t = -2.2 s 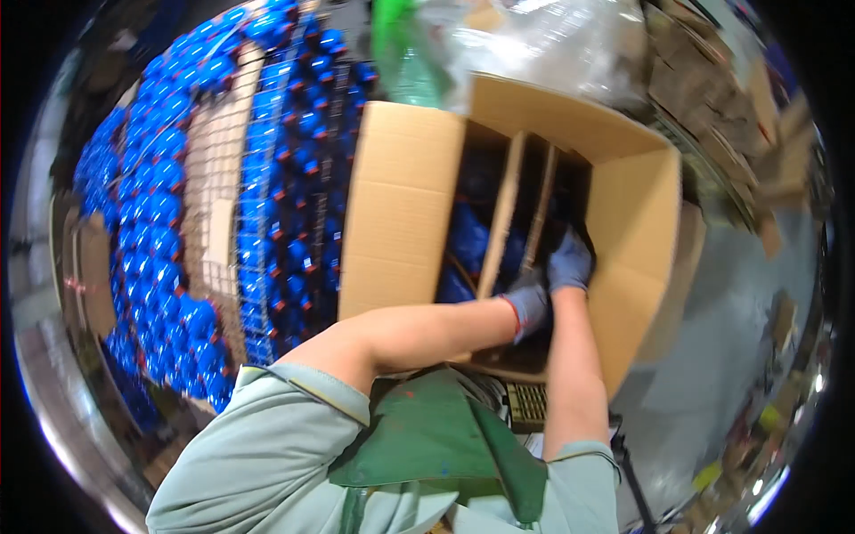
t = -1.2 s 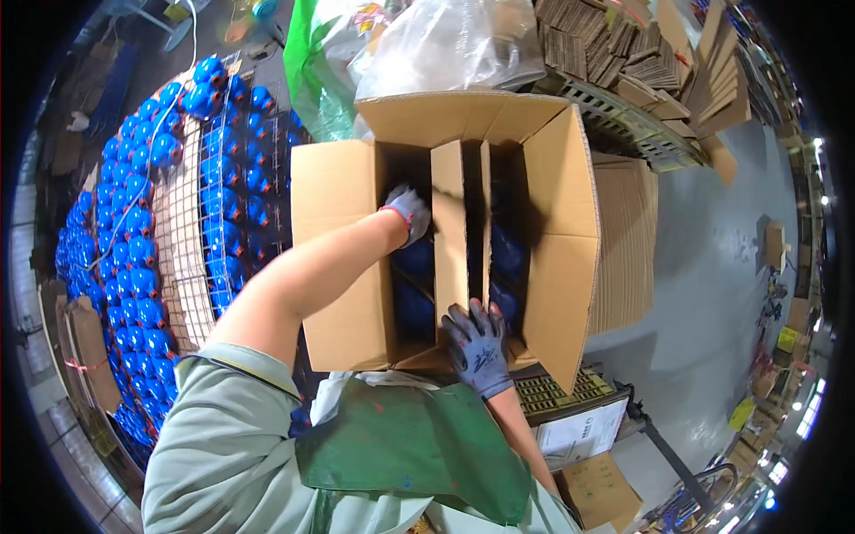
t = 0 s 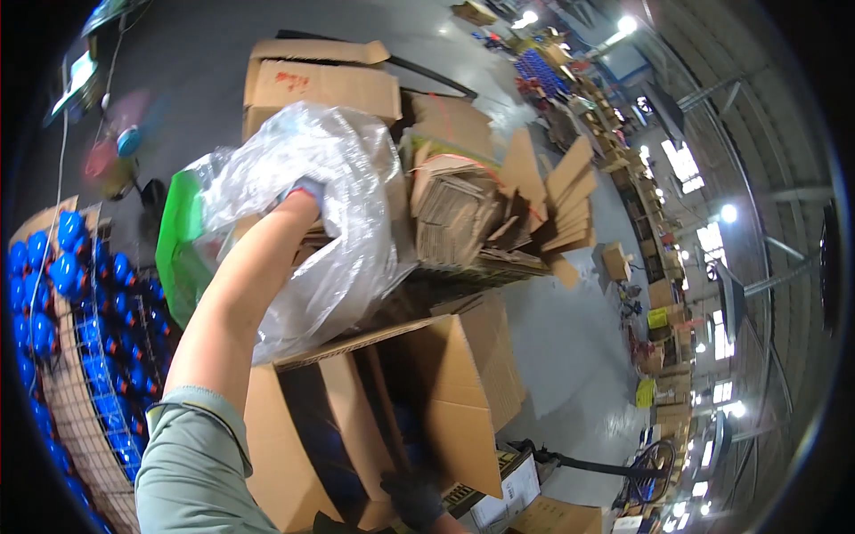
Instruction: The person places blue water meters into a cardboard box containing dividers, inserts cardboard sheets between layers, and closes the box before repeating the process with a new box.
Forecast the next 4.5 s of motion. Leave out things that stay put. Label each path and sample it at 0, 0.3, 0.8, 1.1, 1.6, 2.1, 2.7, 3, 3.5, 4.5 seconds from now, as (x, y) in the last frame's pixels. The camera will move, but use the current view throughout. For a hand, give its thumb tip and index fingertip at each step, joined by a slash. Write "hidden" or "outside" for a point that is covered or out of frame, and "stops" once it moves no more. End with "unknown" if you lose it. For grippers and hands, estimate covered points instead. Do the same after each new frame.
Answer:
stack of small cardboard pieces: hidden hidden hidden hidden hidden (194, 315) (324, 488) (382, 502) (371, 483) (113, 482)
left hand: (342, 186)/(337, 175) (337, 178)/(332, 168) (326, 165)/(323, 155) (320, 168)/(319, 159) (333, 191)/(332, 178) (235, 433)/(207, 388) (352, 515)/(334, 492) (346, 392)/(343, 376) (391, 389)/(392, 378) (76, 425)/(71, 419)
right hand: (393, 490)/(382, 481) (390, 493)/(377, 484) (387, 495)/(376, 485) (387, 494)/(379, 484) (392, 498)/(384, 486) (383, 496)/(384, 470) (383, 504)/(356, 492) (438, 499)/(419, 470) (423, 483)/(407, 465) (280, 479)/(265, 459)

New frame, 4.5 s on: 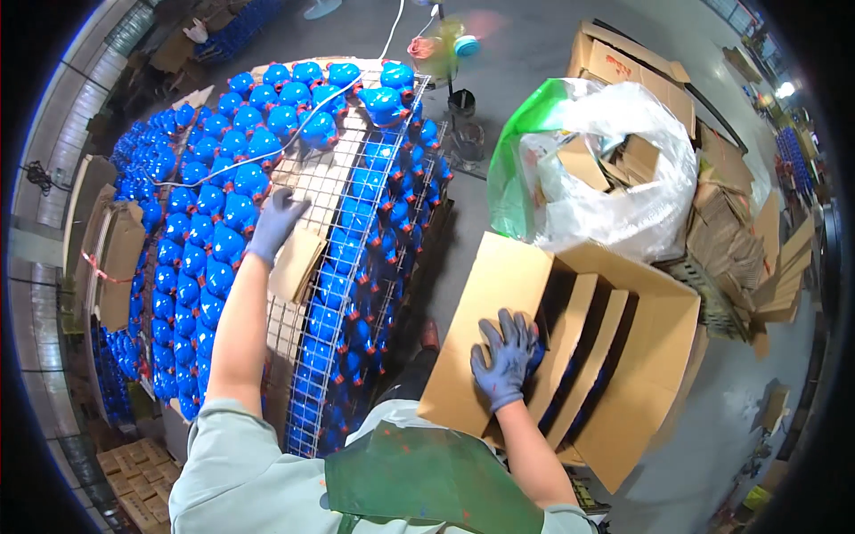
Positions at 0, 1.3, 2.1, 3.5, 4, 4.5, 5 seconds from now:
blue water meter body: (318, 128) (595, 313) (561, 300) (556, 305) stops
blue water meter body: (382, 105) (382, 105) (382, 105) (589, 298) (590, 307) (590, 320) (590, 320)
blue water meter body: hidden hidden hidden hidden (245, 357) (521, 376) (654, 351)
left hand: (303, 202)/(297, 198) (604, 529)/(625, 490) (387, 119)/(394, 125) (564, 385)/(571, 374) (263, 364)/(224, 349) (499, 366)/(527, 394) (662, 367)/(669, 361)
right hand: (477, 350)/(484, 324) (617, 315)/(623, 301) (553, 297)/(563, 283) (596, 282)/(597, 274) (595, 270)/(588, 265) (553, 372)/(541, 345) (664, 350)/(682, 337)

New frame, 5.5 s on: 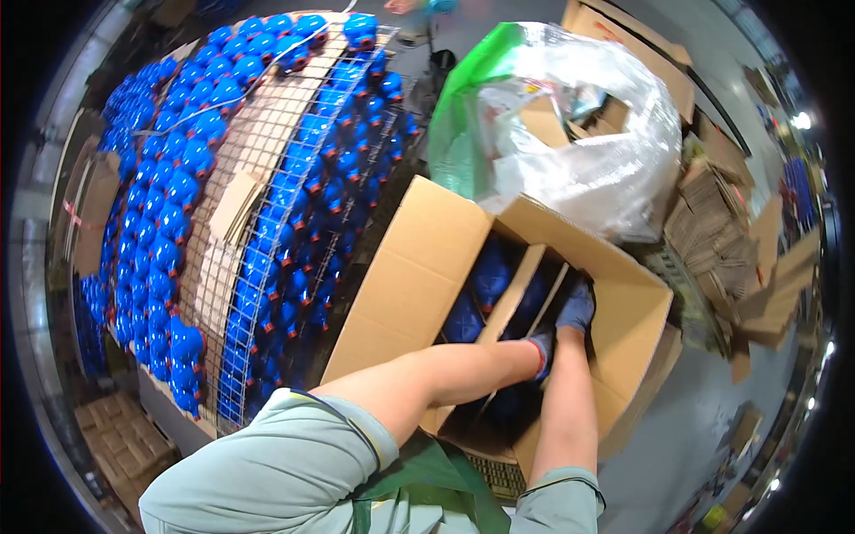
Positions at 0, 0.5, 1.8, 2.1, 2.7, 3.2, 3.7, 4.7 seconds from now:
blue water meter body: (572, 287) (560, 298) hidden hidden hidden (552, 322) hidden hidden
bundle of long cardboard strips: hidden hidden (636, 368) (537, 288) (525, 338) (570, 329) (454, 272) (228, 229)
long cardboard strip: hidden hidden hidden hidden (453, 346) (458, 316) hidden hidden
left hand: (553, 362)/(563, 352) (439, 387)/(476, 371) (461, 397)/(481, 369) (466, 434)/(489, 368) (421, 375)/(444, 350) (420, 380)/(432, 362) (395, 396)/(392, 369) (198, 388)/(169, 360)
right hand: (572, 288)/(576, 277) (550, 278)/(556, 270) (566, 512)/(599, 507) (489, 460)/(478, 428) (481, 386)/(475, 380) (521, 384)/(550, 379) (441, 408)/(452, 384) (305, 420)/(316, 365)

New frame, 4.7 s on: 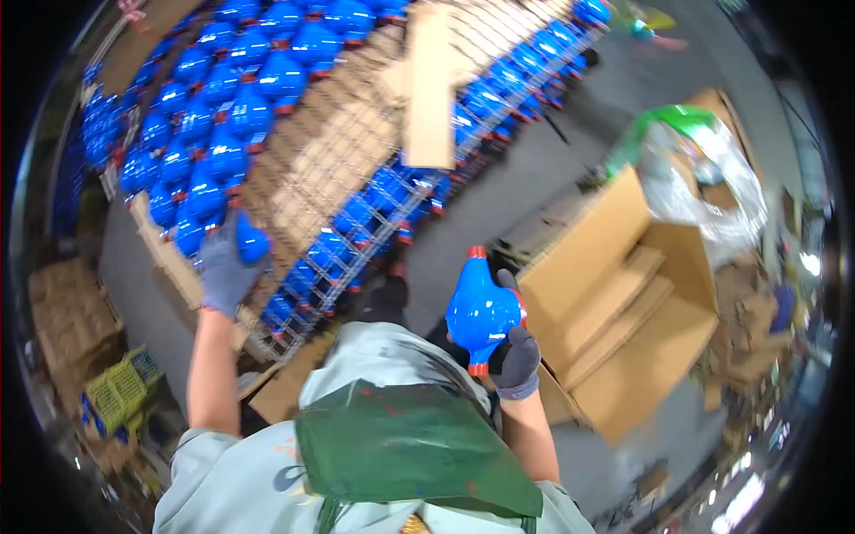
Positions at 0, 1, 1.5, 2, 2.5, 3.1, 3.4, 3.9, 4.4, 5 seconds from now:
stack of small cardboard pieces: (395, 80) (395, 80) (395, 80) (395, 80) (395, 80) (425, 59) (625, 273) (571, 393) (566, 401) (567, 374)
bundle of long cardboard strips: (429, 87) (429, 87) (429, 87) (429, 87) (436, 69) (382, 11) stops
blue water meter body: (481, 311) (567, 331) stops
blue water meter body: (246, 240) (576, 364) (587, 355) stops
blue water meter body: hidden (240, 277) (379, 277) (625, 371) (599, 373) stops
small cardboard piece: hidden hidden hidden hidden hidden hidden hidden (571, 312) (606, 292) (606, 292)
left hand: (265, 256)/(237, 207) (321, 266)/(297, 229) (345, 239)/(384, 243) (563, 316)/(569, 304) (449, 147)/(429, 90) (432, 87)/(429, 52) (589, 281)/(627, 244) (571, 303)/(576, 302) (593, 331)/(594, 334) (607, 365)/(610, 355)
right hand: (513, 334)/(504, 276) (575, 348)/(597, 330) (522, 343)/(560, 315) (610, 365)/(632, 360) (595, 325)/(613, 308) (535, 288)/(549, 267) (623, 283)/(630, 257) (589, 407)/(590, 381) (586, 410)/(588, 385) (586, 393)/(587, 378)

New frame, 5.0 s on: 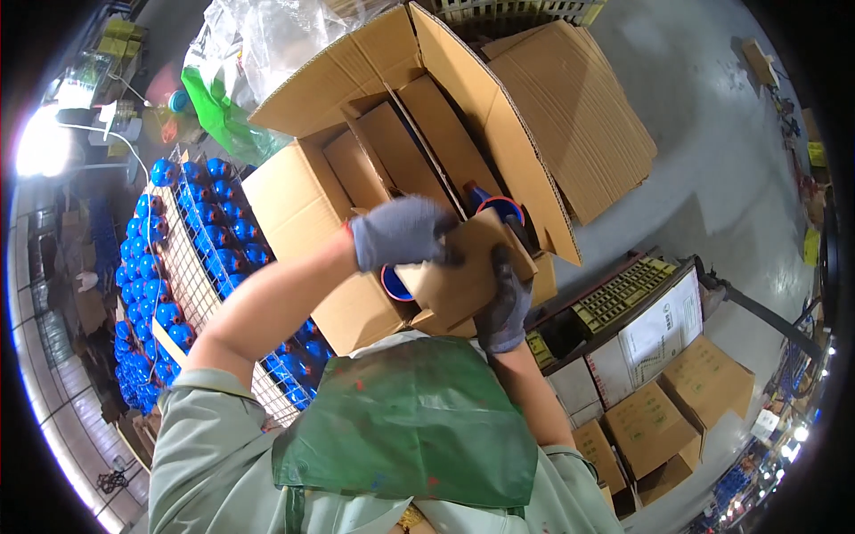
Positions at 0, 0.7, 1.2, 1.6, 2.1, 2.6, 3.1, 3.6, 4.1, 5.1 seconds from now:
stack of small cardboard pieces: (474, 271) (475, 256) (214, 319) stops
blue water meter body: hidden hidden (166, 319) (174, 312) (302, 185) (347, 212) (356, 217) (366, 220) stops
blue water meter body: (163, 172) (163, 172) (163, 172) (163, 172) (163, 172) (163, 172) (174, 188) (368, 140) (425, 188) (409, 188)
blue water meter body: hidden hidden (146, 235) (146, 235) (146, 235) (146, 235) (146, 235) (146, 235) (146, 235) (430, 128)
left hand: (460, 227)/(458, 208) (467, 219)/(475, 174) (195, 323)/(205, 320) (180, 322)/(186, 312) (346, 264)/(352, 253) (172, 210)/(186, 203) (185, 203)/(191, 198) (434, 236)/(428, 203) (160, 236)/(175, 223) (492, 222)/(493, 193)
right hand: (501, 261)/(493, 240) (510, 237)/(501, 193) (315, 245)/(297, 221) (326, 242)/(309, 222) (318, 166)/(335, 141) (354, 223)/(349, 211) (356, 226)/(349, 197) (390, 147)/(393, 108) (420, 188)/(428, 182) (441, 154)/(435, 127)

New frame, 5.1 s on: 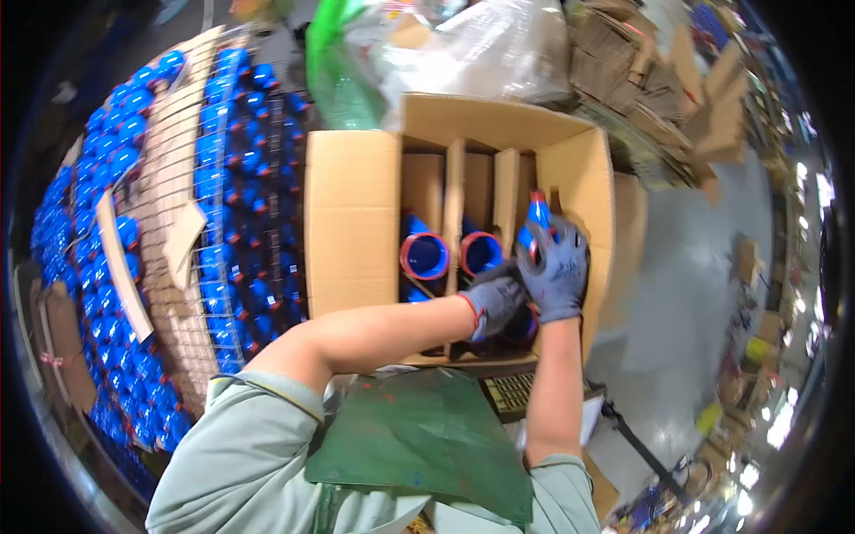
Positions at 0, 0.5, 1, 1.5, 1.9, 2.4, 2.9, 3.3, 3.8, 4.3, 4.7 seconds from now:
stack of small cardboard pieces: (184, 240) (177, 209) (543, 239) hidden hidden hidden hidden hidden hidden hidden hidden
blue water meter body: (537, 230) (526, 254) (529, 263) (531, 271) stops
small cardboard piece: hidden hidden (439, 214) (420, 196) (420, 196) (420, 196) (420, 196) (420, 196) hidden hidden hidden
stack of small cardboard pieces: hidden hidden hidden hidden hidden hidden (443, 39) (411, 284) (460, 350) (298, 227) (203, 262)
left hand: (511, 314)/(525, 293) (189, 233)/(180, 220) (426, 198)/(434, 193) (406, 90)/(439, 84) (506, 25)/(506, 21) (517, 49)/(517, 44) (424, 46)/(427, 29) (406, 302)/(405, 270) (515, 222)/(521, 216) (293, 246)/(283, 212) (143, 172)/(149, 178)
right hand: (525, 250)/(537, 228) (531, 248)/(536, 234) (533, 257)/(551, 237) (464, 220)/(482, 193) (473, 241)/(485, 236) (464, 266)/(482, 254) (458, 238)/(477, 226) (462, 292)/(444, 231) (512, 364)/(516, 332) (398, 245)/(416, 192) (362, 244)/(355, 220)

